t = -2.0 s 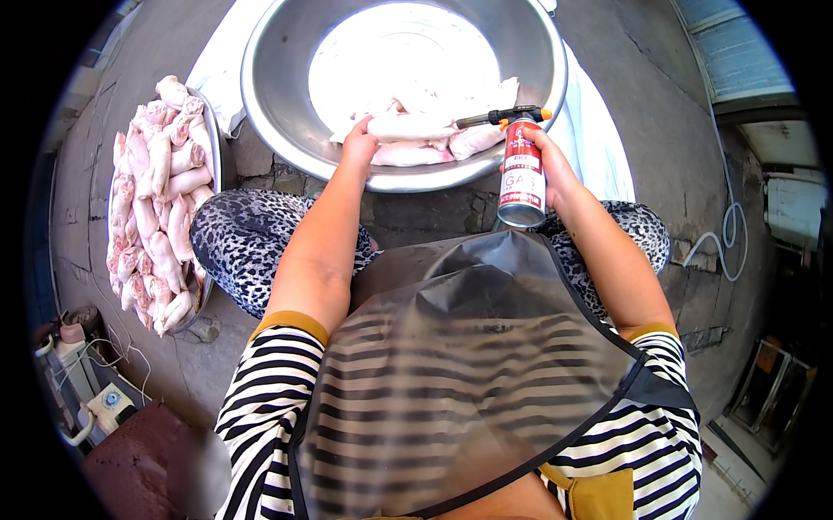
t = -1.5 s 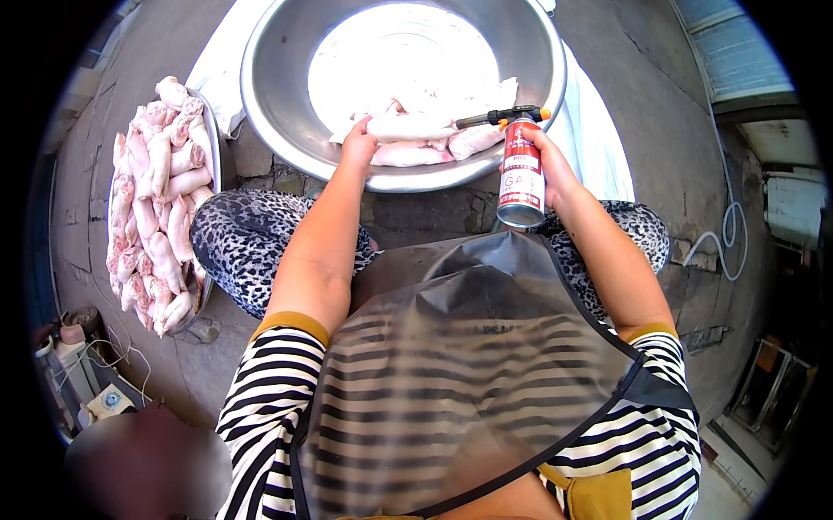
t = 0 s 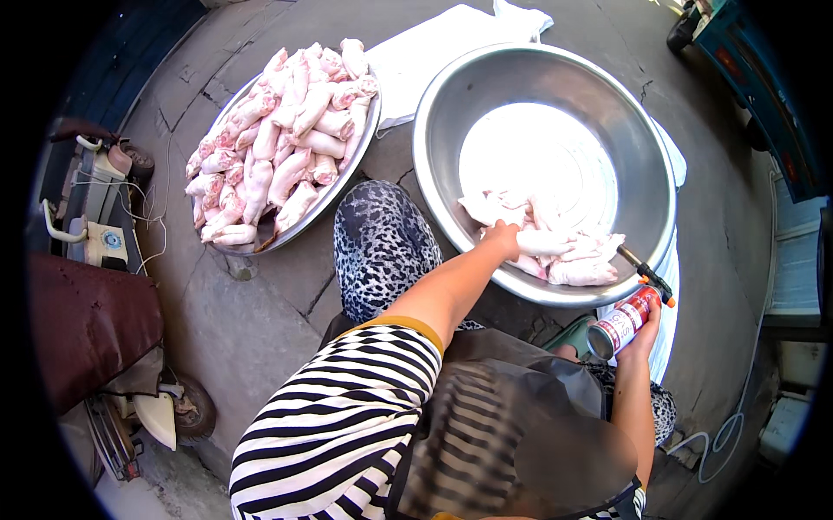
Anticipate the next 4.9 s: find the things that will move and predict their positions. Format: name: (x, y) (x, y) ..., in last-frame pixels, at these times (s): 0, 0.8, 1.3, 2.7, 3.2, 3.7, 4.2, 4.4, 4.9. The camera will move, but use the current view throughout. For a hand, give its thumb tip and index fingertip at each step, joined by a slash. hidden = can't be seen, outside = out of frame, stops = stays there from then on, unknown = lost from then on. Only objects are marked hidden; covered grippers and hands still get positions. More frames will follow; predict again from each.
gas blowtorch with red canister: (627, 318) (646, 304) (658, 311) (639, 313) (617, 325) stops
pale pig trotter: (541, 242) (343, 80) (366, 75) (388, 85) stops
pale pig trotter: hidden (558, 242) (558, 242) (560, 273) (546, 261) (542, 258) stops
left hand: (514, 261)/(516, 233) (364, 102)/(359, 114) (395, 99)/(392, 95) (548, 270)/(538, 270) (521, 247)/(512, 241) (515, 254)/(508, 238) (506, 255)/(506, 242) (507, 254)/(507, 242) (504, 248)/(505, 236)
right hand: (654, 296)/(638, 295) (676, 284)/(656, 277) (689, 296)/(672, 285) (666, 295)/(649, 292) (632, 297)/(617, 303) stops

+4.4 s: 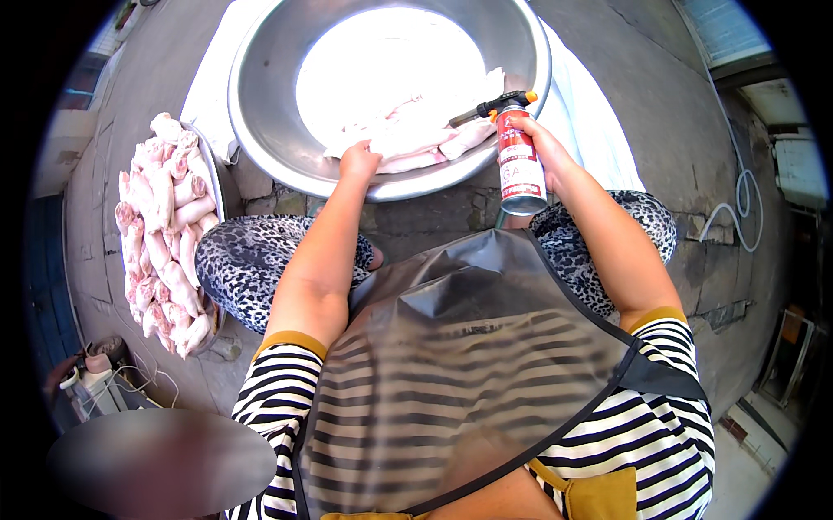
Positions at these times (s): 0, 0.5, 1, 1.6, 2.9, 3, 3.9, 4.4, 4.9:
right hand: (511, 118)/(503, 130) (512, 118)/(507, 132) (517, 119)/(508, 137) (515, 121)/(510, 136) (520, 132)/(502, 148) stops

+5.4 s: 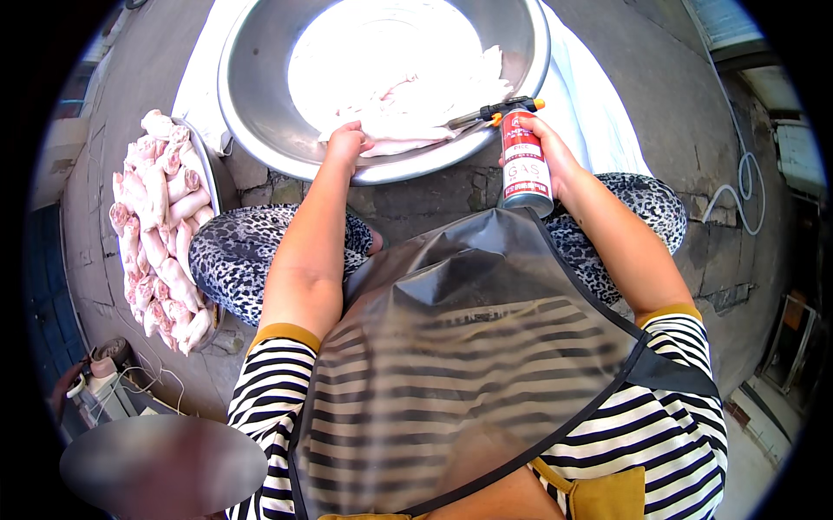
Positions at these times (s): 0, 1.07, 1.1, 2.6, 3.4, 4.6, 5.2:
gas blowtorch with red canister: (523, 156) (523, 157) (524, 157) (521, 154) (525, 156) (534, 158) (548, 142)
left hand: (363, 140)/(362, 124) (364, 139)/(365, 123) (365, 139)/(367, 123) (368, 142)/(364, 120) (367, 143)/(369, 122) (368, 143)/(371, 120) (380, 142)/(386, 121)
right hand: (520, 117)/(507, 135) (518, 118)/(507, 135) (518, 118)/(507, 135) (513, 116)/(504, 133) (519, 118)/(509, 134) (528, 117)/(516, 134) (559, 101)/(535, 115)

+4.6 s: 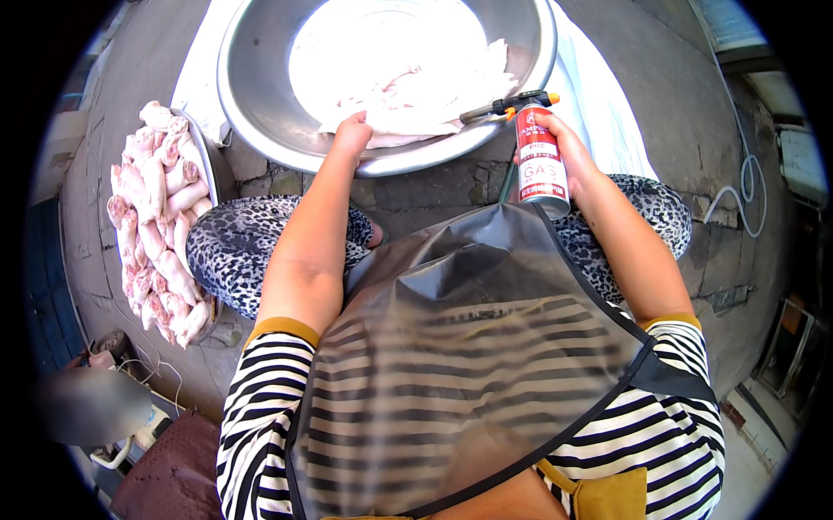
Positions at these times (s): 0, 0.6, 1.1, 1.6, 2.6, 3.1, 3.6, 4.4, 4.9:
gas blowtorch with red canister: (540, 156) (555, 140) (575, 97) (556, 97) (479, 118) (516, 153) (516, 140) (550, 129) (555, 130)
pale pig trotter: (411, 122) (421, 117) (375, 96) (114, 233) hidden hidden hidden hidden hidden
left hand: (370, 135)/(373, 112) (382, 134)/(389, 113) (350, 124)/(342, 113) (124, 229)/(134, 234) (499, 175)/(457, 99) (513, 210)/(499, 136) (522, 191)/(502, 119) (428, 123)/(422, 99) (431, 126)/(420, 110)
right hand: (536, 114)/(522, 131) (568, 100)/(542, 113) (600, 68)/(569, 56) (576, 59)/(546, 60) (491, 84)/(487, 72) (537, 103)/(518, 87) (535, 117)/(525, 101) (570, 99)/(560, 100) (575, 104)/(563, 102)

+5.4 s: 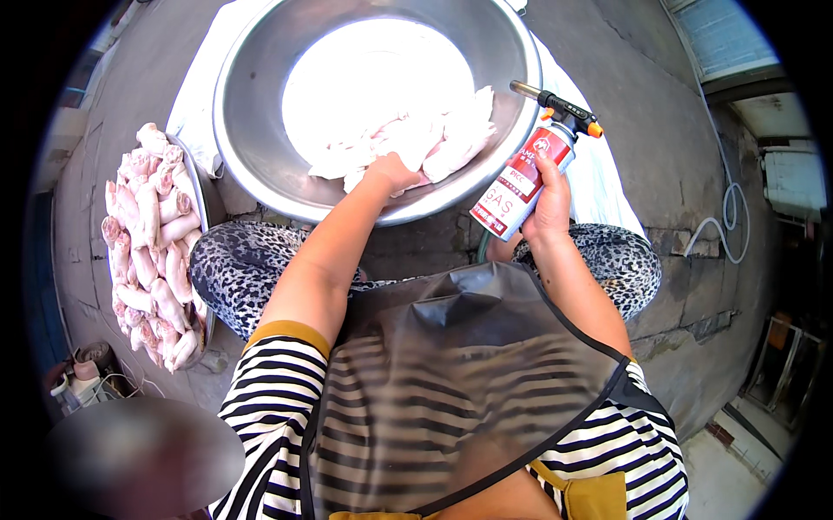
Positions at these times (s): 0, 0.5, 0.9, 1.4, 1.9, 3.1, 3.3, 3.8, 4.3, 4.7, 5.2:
gas blowtorch with red canister: (526, 177) (522, 183) (498, 198) (493, 208) (493, 208) (510, 207) stops
pale pig trotter: (414, 146) (393, 144) (314, 134) (322, 143) (323, 140) (311, 134) (310, 134) (309, 134) (303, 129) stops
left hand: (410, 183)/(391, 163) (350, 168)/(351, 149) (272, 164)/(275, 130) (277, 168)/(281, 137) (279, 164)/(285, 133) (270, 162)/(270, 127) (268, 162)/(270, 129) (268, 161)/(269, 128) (269, 163)/(262, 126) (265, 163)/(256, 124) unknown
right hand: (543, 151)/(530, 150) (533, 154)/(514, 155) (506, 170)/(483, 164) (501, 180)/(474, 172) (501, 178)/(473, 180) (524, 172)/(480, 170) (523, 172)/(479, 171) (522, 172)/(479, 169) (533, 171)/(486, 167) stops

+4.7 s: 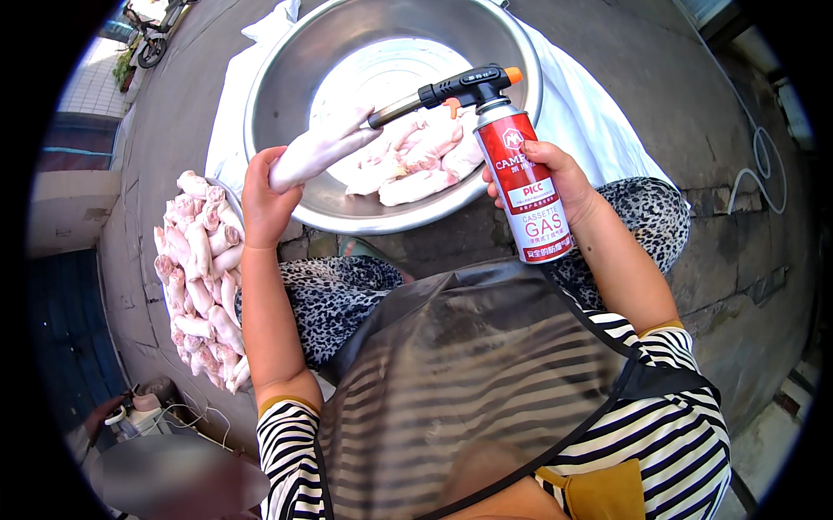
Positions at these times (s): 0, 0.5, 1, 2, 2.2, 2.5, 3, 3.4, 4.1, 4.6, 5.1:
gas blowtorch with red canister: (522, 178) (521, 178) (520, 179) (513, 181) (511, 181) (511, 181) (511, 182) (512, 179) (520, 152) (525, 132) (554, 113)
pale pig trotter: (321, 148) (322, 149) (323, 150) (333, 148) (333, 149) (333, 149) (333, 149) (334, 152) (241, 165) (172, 315) (169, 243)
right hand: (526, 141)/(488, 153) (524, 141)/(488, 155) (523, 140)/(487, 155) (512, 139)/(481, 155) (511, 143)/(480, 156) (510, 143)/(480, 157) (511, 144)/(481, 157) (514, 139)/(484, 156) (523, 112)/(495, 130) (523, 93)/(499, 113) (565, 71)/(533, 81)

